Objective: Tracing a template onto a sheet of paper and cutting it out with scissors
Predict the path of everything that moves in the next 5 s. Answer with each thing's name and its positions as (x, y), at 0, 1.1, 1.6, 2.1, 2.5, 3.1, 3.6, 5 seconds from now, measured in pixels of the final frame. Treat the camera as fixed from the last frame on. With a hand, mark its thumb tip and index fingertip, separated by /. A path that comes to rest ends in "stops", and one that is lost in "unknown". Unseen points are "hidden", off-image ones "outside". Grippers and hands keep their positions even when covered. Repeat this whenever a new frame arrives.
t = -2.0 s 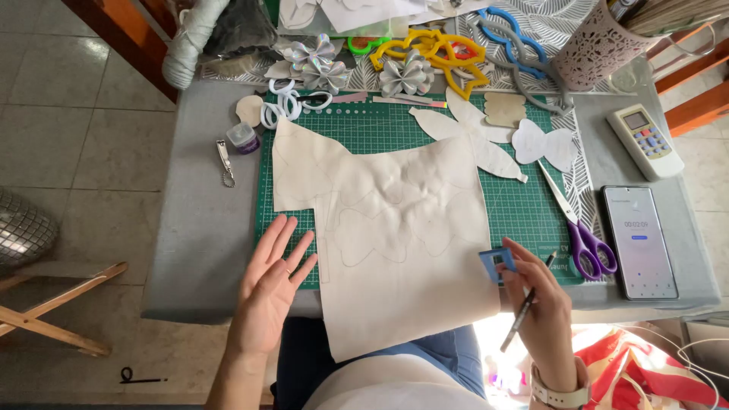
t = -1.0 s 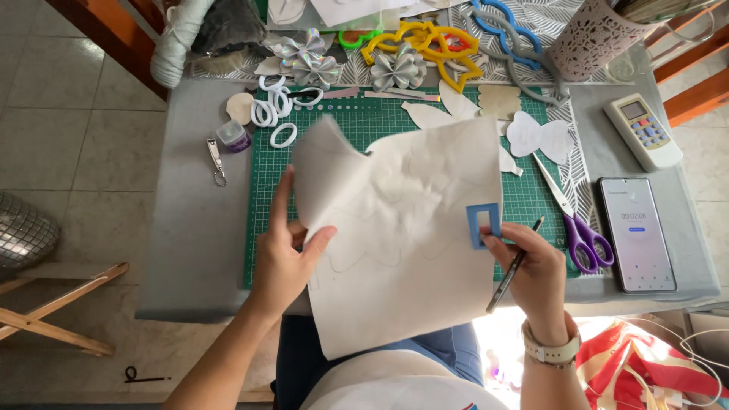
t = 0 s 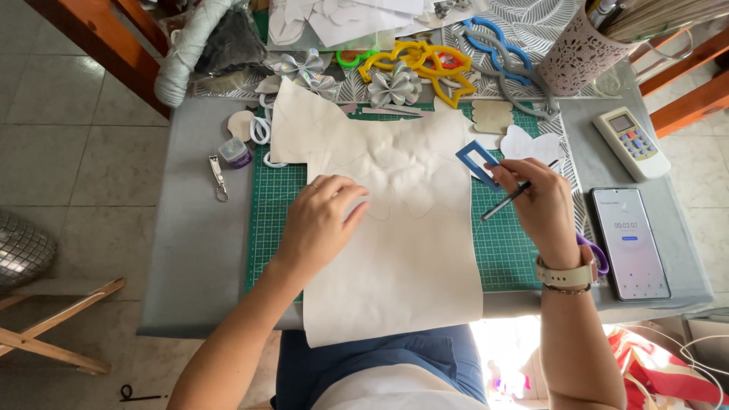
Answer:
blue rectangular template: (481, 164) (449, 214) stops
black pencil: (518, 191) (506, 224) (507, 227) (507, 227) (560, 211) (527, 212) (496, 207) (490, 215)
left hand: (365, 205)/(366, 193) (431, 229)/(431, 203) (432, 229)/(432, 206) (440, 227)/(439, 210) (440, 228)/(438, 210) (440, 229)/(440, 211) (439, 229)/(439, 209) (392, 160)/(399, 143)
right hand: (494, 172)/(496, 167) (468, 228)/(472, 200) (471, 232)/(477, 205) (472, 232)/(478, 208) (524, 197)/(517, 196) (490, 209)/(504, 210) (466, 211)/(474, 209) (460, 229)/(462, 203)

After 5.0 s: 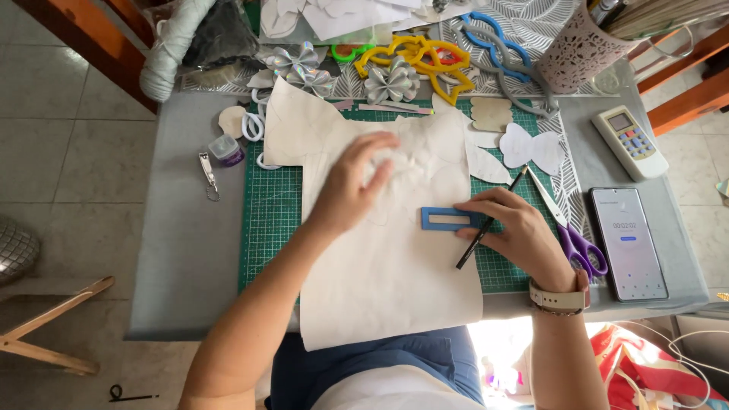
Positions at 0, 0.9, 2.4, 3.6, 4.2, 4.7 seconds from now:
blue rectangular template: (451, 219) (482, 186) (343, 226) (337, 231) stops
black pencil: (491, 219) (522, 208) (385, 221) (379, 224) (379, 224) (417, 223)
left hand: (391, 162)/(398, 144) (343, 173)/(355, 164) (327, 243)/(325, 219) (324, 251)/(322, 224) (329, 247)/(323, 223) (332, 243)/(323, 226)
right hand: (460, 232)/(462, 205) (483, 205)/(500, 183) (353, 242)/(355, 214) (347, 247)/(349, 218) (347, 245)/(350, 218) (378, 218)/(374, 211)

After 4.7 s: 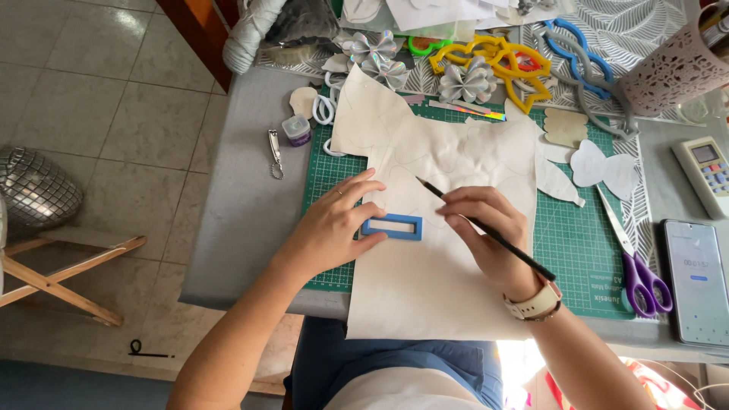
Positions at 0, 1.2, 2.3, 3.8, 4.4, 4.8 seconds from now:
blue rectangular template: (392, 227) (387, 228) (408, 232) stops
black pencil: (486, 229) (429, 222) (495, 179) (565, 179) (555, 163) (562, 197)
purple pencil sharpener: (297, 131) (297, 131) (297, 131) (450, 185) (457, 193) (456, 205)
left hand: (385, 236)/(378, 218) (385, 236)/(380, 217) (371, 192)/(338, 140) (464, 205)/(457, 174) (465, 195)/(451, 211) (467, 202)/(457, 224)
right hand: (445, 217)/(442, 210) (391, 226)/(405, 221) (489, 178)/(460, 192) (523, 168)/(551, 173) (570, 186)/(648, 109) (535, 202)/(533, 197)

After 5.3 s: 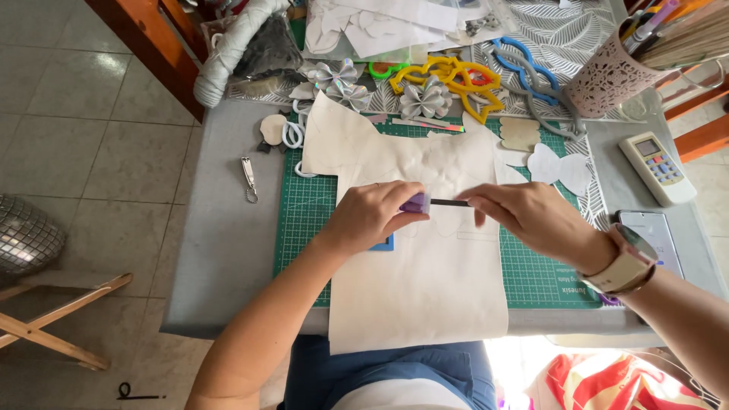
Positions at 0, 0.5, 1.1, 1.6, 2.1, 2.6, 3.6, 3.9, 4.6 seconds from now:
black pencil: (467, 204) (465, 204) (511, 212) (462, 229) (518, 207) (464, 228) (488, 222) (577, 164) (558, 146)
purple pencil sharpener: (416, 204) (419, 208) (421, 217) (447, 230) (424, 215) (441, 229) (373, 165) (315, 135) (238, 141)
left hand: (425, 214)/(425, 188) (427, 218)/(427, 192) (437, 233)/(433, 219) (435, 220)/(448, 214) (442, 233)/(436, 215) (440, 216)/(448, 209) (389, 168)/(387, 143) (337, 137)/(318, 125) (262, 131)/(224, 101)
right hand: (472, 201)/(464, 204) (469, 208)/(469, 206) (473, 213)/(474, 215) (466, 232)/(477, 252) (476, 207)/(472, 205) (469, 228)/(474, 258) (497, 226)/(483, 245) (566, 169)/(561, 150) (418, 218)/(416, 195)

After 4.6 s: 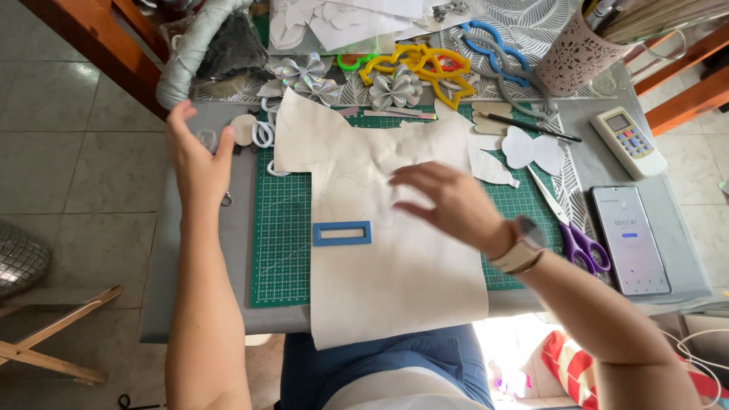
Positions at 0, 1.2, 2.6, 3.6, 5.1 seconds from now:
purple-handled scissors: (569, 228) (568, 232) (570, 253) (525, 229) (509, 240)
left hand: (229, 131)/(185, 102) (300, 307)/(301, 259) (480, 217)/(472, 205) (488, 215)/(478, 207) (341, 233)/(324, 193)
right hand: (391, 208)/(387, 185) (575, 268)/(577, 233) (582, 292)/(572, 271) (542, 263)/(551, 245) (531, 274)/(531, 254)

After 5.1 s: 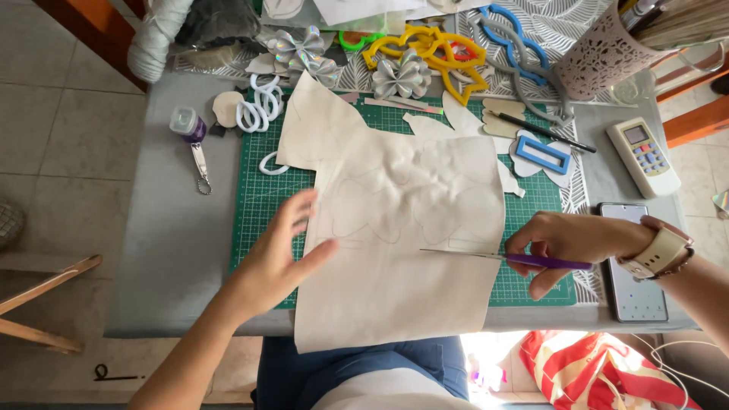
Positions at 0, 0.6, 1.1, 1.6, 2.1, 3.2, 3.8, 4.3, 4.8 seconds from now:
large cream paper sheet: (401, 228) (396, 240) (394, 245) (391, 247) (391, 248) (395, 256) (399, 250) (404, 249) (408, 242)
purple-handled scissors: (510, 259) (521, 273) (511, 275) (496, 279) (470, 285) (437, 293) (422, 289) (418, 290) (406, 293)
left hand: (330, 245)/(314, 194) (312, 286)/(315, 252) (339, 285)/(343, 243) (340, 294)/(347, 250) (346, 304)/(354, 257) (340, 315)/(349, 263) (337, 319)/(344, 258) (340, 327)/(353, 260) (345, 328)/(355, 258)
right hand: (532, 301)/(533, 278) (553, 319)/(545, 294) (541, 319)/(536, 295) (526, 328)/(510, 300) (497, 330)/(474, 306) (458, 349)/(457, 309) (439, 341)/(442, 308) (441, 344)/(448, 299) (431, 347)/(414, 308)

